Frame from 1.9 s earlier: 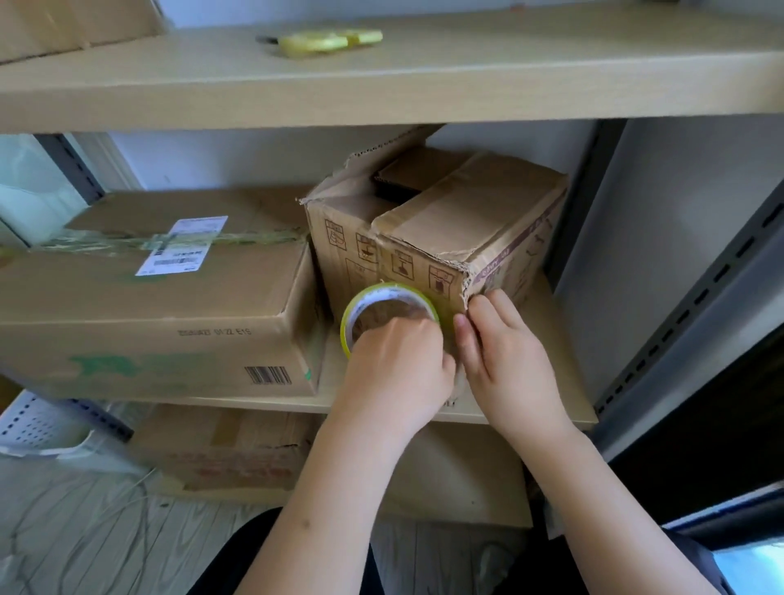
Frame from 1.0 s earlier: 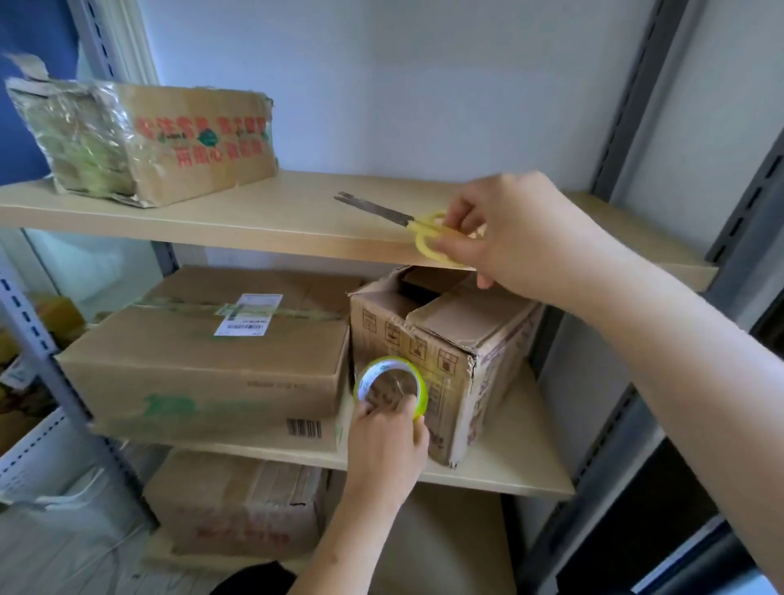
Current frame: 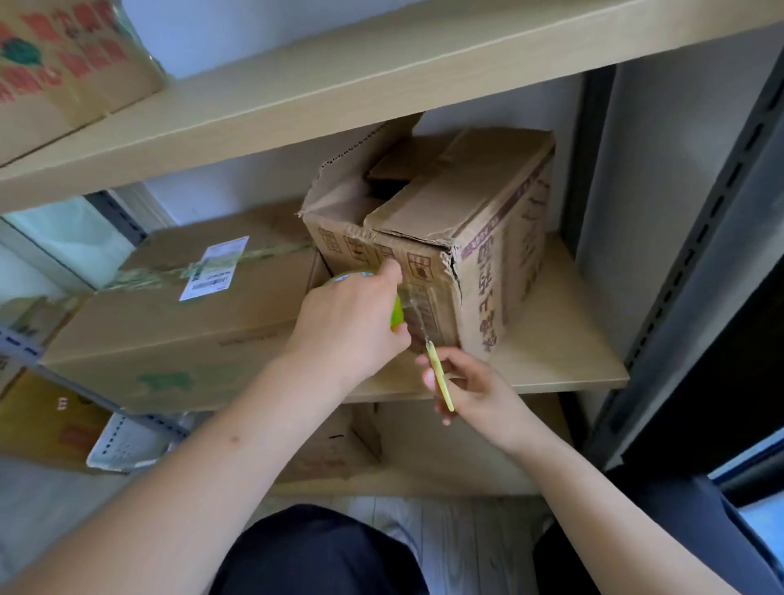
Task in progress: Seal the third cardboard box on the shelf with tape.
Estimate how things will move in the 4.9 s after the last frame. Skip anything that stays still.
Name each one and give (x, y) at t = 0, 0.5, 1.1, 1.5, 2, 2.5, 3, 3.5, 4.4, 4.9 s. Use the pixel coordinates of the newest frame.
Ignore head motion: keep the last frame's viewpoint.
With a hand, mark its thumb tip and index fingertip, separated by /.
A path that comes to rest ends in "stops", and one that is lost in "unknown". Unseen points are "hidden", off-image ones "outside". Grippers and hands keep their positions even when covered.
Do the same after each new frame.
yellow-green tape roll: (371, 302) (379, 304) (367, 318) (343, 362) (368, 441) (365, 446) (362, 449) (369, 448) (424, 419) (442, 404)
yellow-handled scissors: (434, 356) (429, 346) (415, 357) (409, 385) (411, 380) (374, 327) (324, 189) (464, 14) stops
left hand: (405, 312)/(394, 270) (407, 307)/(399, 274) (390, 318)/(387, 294) (376, 351)/(375, 327) (372, 400)/(364, 391) (374, 410)/(360, 403) (371, 410)/(354, 403) (372, 418)/(362, 405) (441, 432)/(434, 384) (480, 418)/(427, 314)
right hand: (418, 374)/(412, 365) (426, 361)/(418, 369) (419, 372)/(405, 382) (389, 408)/(391, 385) (401, 408)/(413, 367) (364, 343)/(382, 298) (319, 203)/(323, 179) outside (416, 425)/(412, 363) (480, 376)/(468, 370)

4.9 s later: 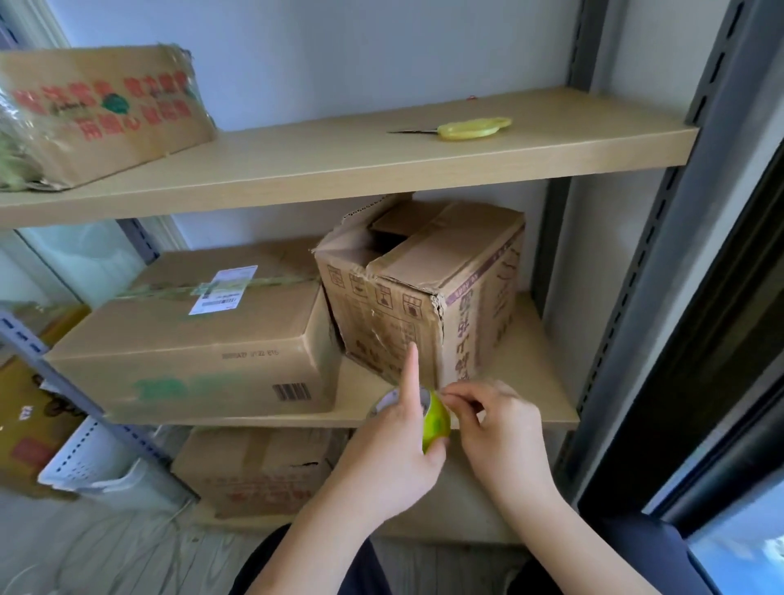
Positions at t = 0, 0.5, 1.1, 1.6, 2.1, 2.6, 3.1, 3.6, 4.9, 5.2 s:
yellow-green tape roll: (416, 420) (361, 367) (370, 359) (374, 354) (375, 352) (379, 351) (381, 354) (352, 361) (342, 353) (321, 353)
yellow-handled scissors: (459, 129) (459, 129) (459, 129) (459, 129) (459, 129) (459, 129) (459, 129) (459, 129) (460, 403) (427, 423)
left hand: (448, 435)/(412, 341) (402, 380)/(380, 338) (413, 360)/(393, 375) (417, 353)/(399, 374) (420, 347)/(403, 365) (421, 348)/(403, 351) (425, 344)/(396, 325) (391, 347)/(390, 324) (389, 342)/(382, 322) (396, 341)/(388, 345)
right hand: (451, 400)/(440, 393) (469, 340)/(466, 335) (476, 341)/(477, 331) (472, 333)/(467, 326) (444, 330)/(466, 345) (431, 341)/(450, 353) (434, 347)/(451, 363) (437, 344)/(448, 359) (453, 437)/(452, 436) (413, 439)/(413, 441)

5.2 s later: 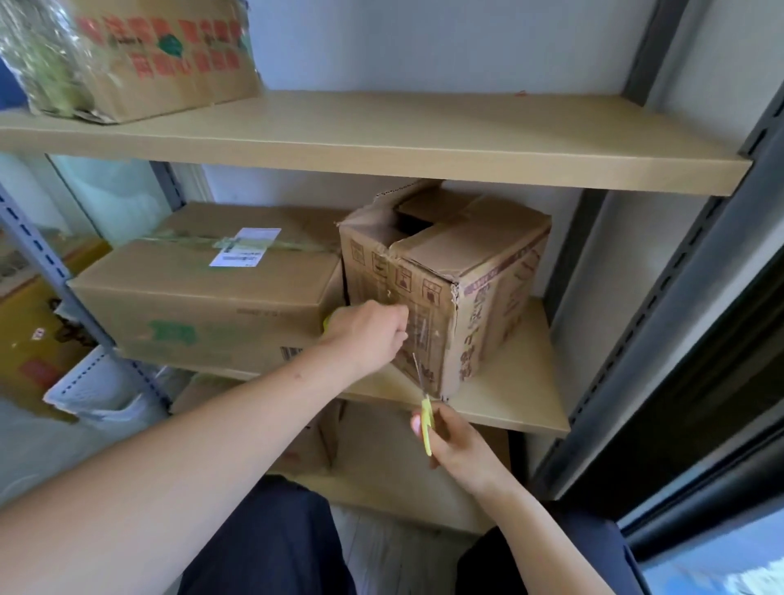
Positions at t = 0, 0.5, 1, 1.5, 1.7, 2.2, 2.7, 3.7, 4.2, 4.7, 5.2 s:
yellow-green tape roll: (333, 324) (380, 331) (357, 352) (333, 384) (338, 392) (345, 400) (365, 393) (404, 376) (442, 349) (621, 270) (600, 256)
yellow-handled scissors: (425, 407) (415, 378) (412, 377) (421, 393) (428, 391) (412, 392) (399, 414) (509, 371) (516, 383) stops
left hand: (407, 325)/(399, 327) (404, 331)/(398, 338) (399, 329)/(393, 340) (367, 349)/(362, 362) (371, 356)/(366, 369) (377, 360)/(369, 362) (381, 356)/(388, 360) (398, 344)/(406, 336) (449, 297)/(457, 271) (616, 181)/(625, 184) (619, 179)/(618, 202)
right hand: (410, 420)/(409, 422) (406, 386)/(392, 377) (399, 388)/(396, 402) (406, 396)/(411, 391) (412, 391)/(405, 394) (406, 406)/(395, 404) (383, 428)/(370, 415) (500, 374)/(514, 386) (437, 281)/(433, 268) (646, 151)/(642, 140) (603, 145)/(664, 93)

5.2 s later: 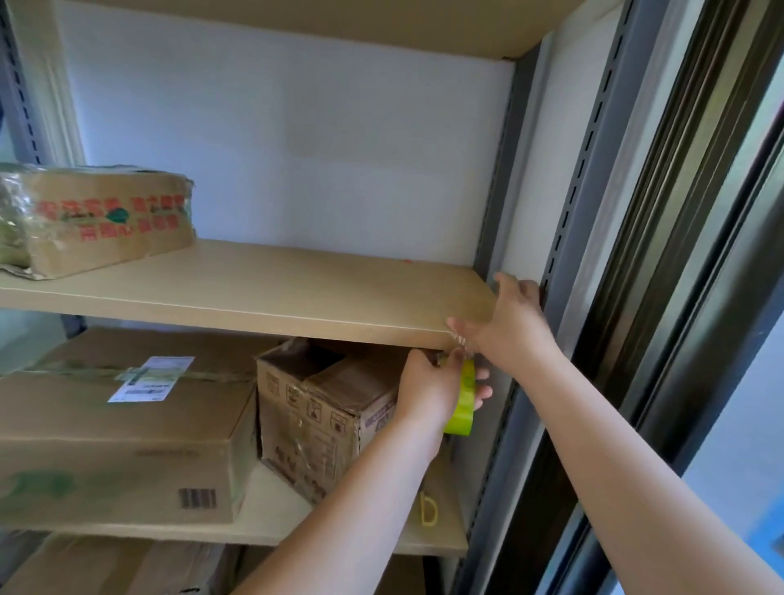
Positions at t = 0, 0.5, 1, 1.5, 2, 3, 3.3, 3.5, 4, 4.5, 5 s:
worn cardboard box with purple print: (337, 415) (340, 423) (343, 420) (340, 441) (336, 445) (333, 438) (334, 439) (336, 442) (334, 441) (322, 454) (340, 450)
left hand: (463, 344)/(466, 357) (338, 410)/(347, 387) (328, 388)/(321, 389) (348, 418)/(348, 415) (383, 376)/(390, 383) (390, 427)/(385, 432) (388, 448)/(393, 426) (375, 457)/(382, 415) (345, 463)/(326, 430) (309, 441)/(318, 431) (300, 461)/(298, 461)
right hand: (452, 319)/(484, 288) (383, 446)/(378, 437) (362, 434)/(371, 405) (413, 445)/(406, 409) (393, 440)/(408, 403) (400, 448)/(407, 479) (398, 458)/(411, 490) (389, 465)/(401, 488) (391, 492)/(401, 516) (368, 434)/(406, 390) (406, 418)/(408, 406)

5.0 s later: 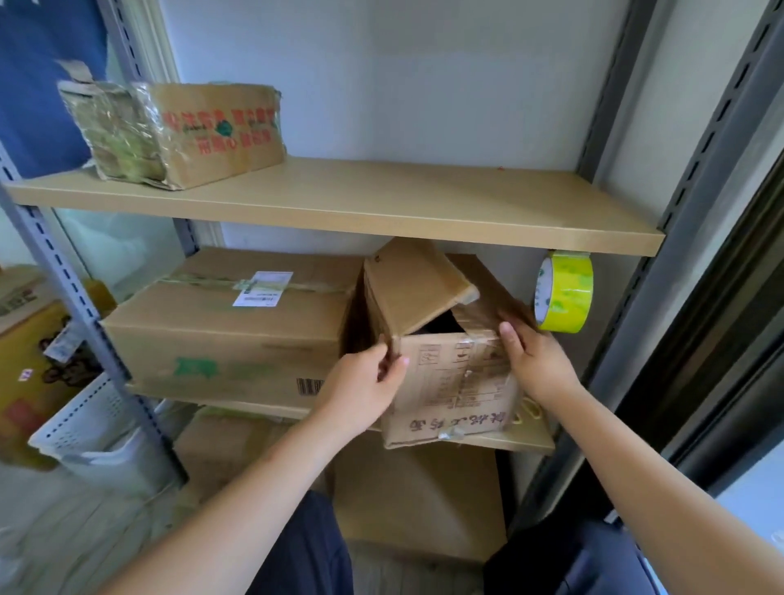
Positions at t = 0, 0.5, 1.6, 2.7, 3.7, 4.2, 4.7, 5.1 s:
worn cardboard box with purple print: (443, 346) (448, 355) (459, 434) (436, 405) (436, 398) (439, 382) (410, 361) (400, 351)
left hand: (407, 353)/(401, 357) (405, 293)/(346, 271) (341, 379)/(360, 358) (347, 358)/(357, 338) (362, 326)/(355, 346) (373, 310)/(329, 271) (371, 288)/(339, 278) (364, 279)/(340, 293)
right hand: (502, 324)/(501, 315) (506, 326)/(532, 322) (492, 375)/(512, 394) (513, 354)/(490, 363) (499, 333)/(504, 335) (521, 353)/(555, 357) (466, 306)/(524, 326) (439, 308)/(486, 313)

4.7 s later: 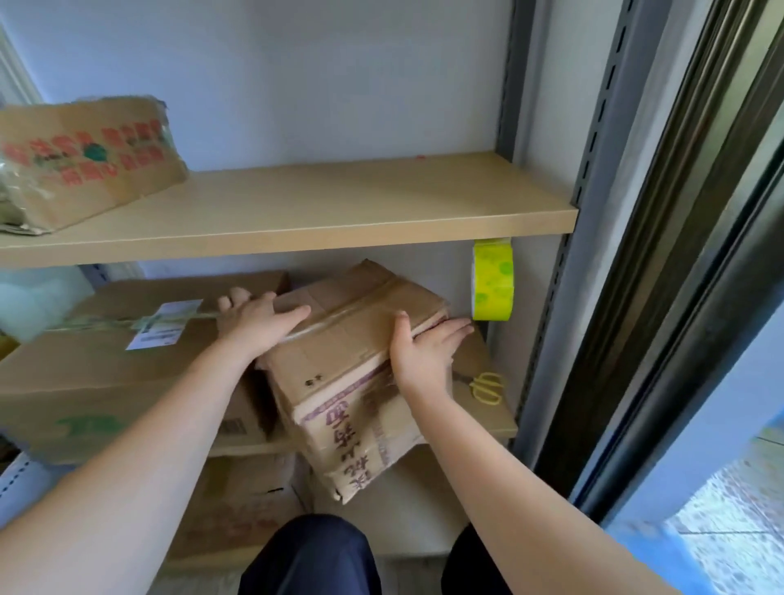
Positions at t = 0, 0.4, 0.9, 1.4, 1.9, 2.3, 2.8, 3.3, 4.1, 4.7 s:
yellow-green tape roll: (492, 280) (492, 280) (492, 280) (492, 280) (492, 280) (492, 280) (502, 283) (500, 252) (366, 417) (348, 390)
worn cardboard box with purple print: (359, 374) (347, 365) (358, 363) (360, 364) (366, 352) (363, 356) stops
left hand: (305, 304)/(272, 298) (296, 297)/(274, 315) (296, 327)/(269, 321) (280, 318)/(275, 319) (326, 364)/(312, 340) (305, 379)/(268, 366) (522, 244)/(491, 254) (530, 207)/(538, 241) (402, 402)/(374, 426) (398, 394)/(373, 406)
right hand: (403, 310)/(466, 319) (378, 316)/(429, 310) (401, 298)/(420, 275) (429, 307)/(425, 306) (434, 362)/(422, 348) (475, 393)/(466, 356) (517, 230)/(507, 235) (499, 201)/(505, 215) (467, 383)/(460, 383) (439, 341)/(464, 346)

